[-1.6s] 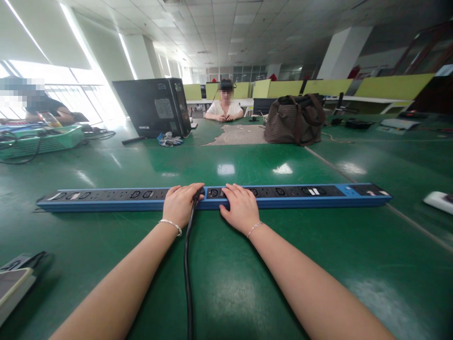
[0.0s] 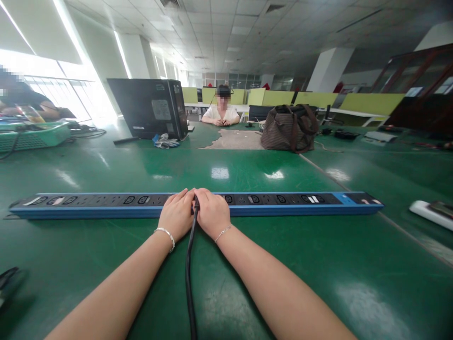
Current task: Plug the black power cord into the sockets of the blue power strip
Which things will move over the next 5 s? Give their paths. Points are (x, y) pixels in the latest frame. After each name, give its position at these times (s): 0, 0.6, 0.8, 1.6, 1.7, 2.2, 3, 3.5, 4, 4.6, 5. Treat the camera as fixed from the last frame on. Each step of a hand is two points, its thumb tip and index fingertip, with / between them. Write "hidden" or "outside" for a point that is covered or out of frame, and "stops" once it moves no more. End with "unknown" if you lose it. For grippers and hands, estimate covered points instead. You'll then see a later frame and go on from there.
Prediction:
black power cord with plug: (188, 259) (190, 246) (190, 248) (190, 253) (192, 254) (192, 254) (240, 252) (259, 254) (249, 256) stops
left hand: (194, 206)/(197, 193) (195, 206)/(197, 193) (195, 206)/(198, 193) (193, 203)/(197, 192) (194, 202)/(196, 191) (194, 205)/(199, 193) (206, 210)/(197, 192) stops
right hand: (196, 200)/(194, 192) (198, 200)/(195, 191) (198, 200)/(195, 191) (195, 202)/(195, 193) (196, 201)/(196, 193) (196, 200)/(196, 192) (241, 190)/(239, 181) (245, 194)/(242, 187) (239, 196)/(235, 188) (240, 201)/(237, 192) (240, 201)/(236, 192)

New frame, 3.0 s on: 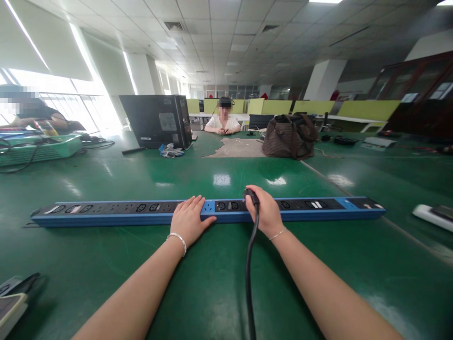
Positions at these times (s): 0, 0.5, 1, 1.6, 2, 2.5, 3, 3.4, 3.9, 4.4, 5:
black power cord with plug: (248, 257) (267, 260) (257, 262) (259, 265) (257, 263) (258, 264) (261, 265) (262, 267) (268, 264) (351, 270) (335, 267)
right hand: (247, 197)/(244, 189) (251, 201)/(247, 194) (244, 203)/(241, 195) (246, 207)/(243, 199) (246, 208)/(242, 199) (245, 207)/(245, 197) (245, 205)/(243, 198) (245, 205)/(243, 198) (250, 197)/(249, 188) (313, 189)/(305, 187) (298, 195)/(293, 191)

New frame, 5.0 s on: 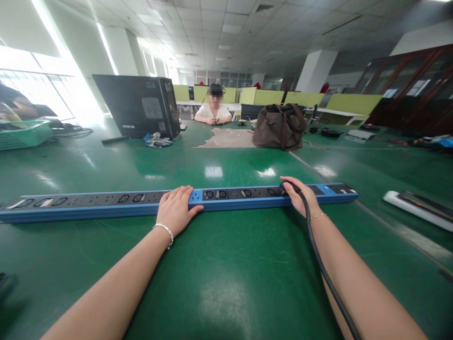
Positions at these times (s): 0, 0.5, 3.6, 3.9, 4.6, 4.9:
black power cord with plug: (314, 247) (305, 248) (350, 244) (344, 245) stops
right hand: (285, 183)/(281, 179) (284, 189)/(279, 184) (318, 183)/(312, 179) (316, 186)/(311, 183) stops

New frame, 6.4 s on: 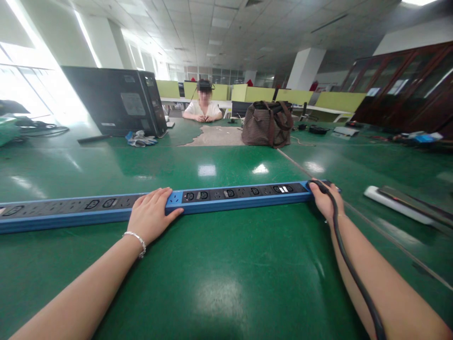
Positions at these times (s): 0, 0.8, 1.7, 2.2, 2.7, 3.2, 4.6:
black power cord with plug: (340, 246) (343, 244) (330, 245) (329, 245) (326, 248) (327, 251) (288, 250)
right hand: (312, 184)/(311, 181) (314, 179)/(311, 176) (301, 185)/(298, 182) (300, 186)/(301, 180) (300, 186)/(301, 180) (302, 185)/(300, 182) (267, 189)/(266, 183)

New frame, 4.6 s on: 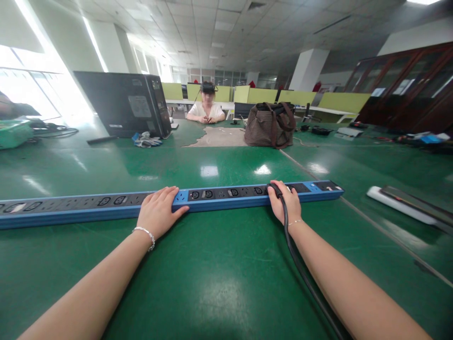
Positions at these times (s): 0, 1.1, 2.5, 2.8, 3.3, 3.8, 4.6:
black power cord with plug: (290, 247) (291, 249) hidden (332, 248) (331, 250) (331, 250) (358, 249)

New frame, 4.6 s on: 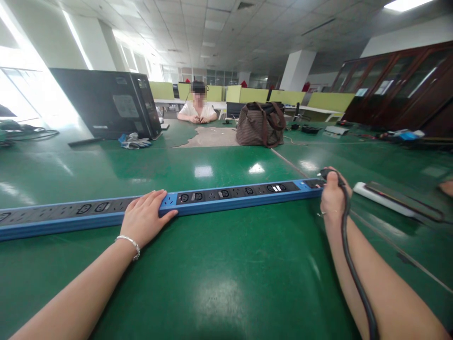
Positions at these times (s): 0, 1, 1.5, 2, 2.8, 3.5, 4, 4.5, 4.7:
black power cord with plug: (345, 244) (331, 240) (327, 236) (325, 236) (321, 238) (318, 242) (319, 242) (320, 241) (299, 243)
right hand: (327, 177)/(320, 173) (304, 183)/(304, 178) (305, 183)/(304, 179) unknown

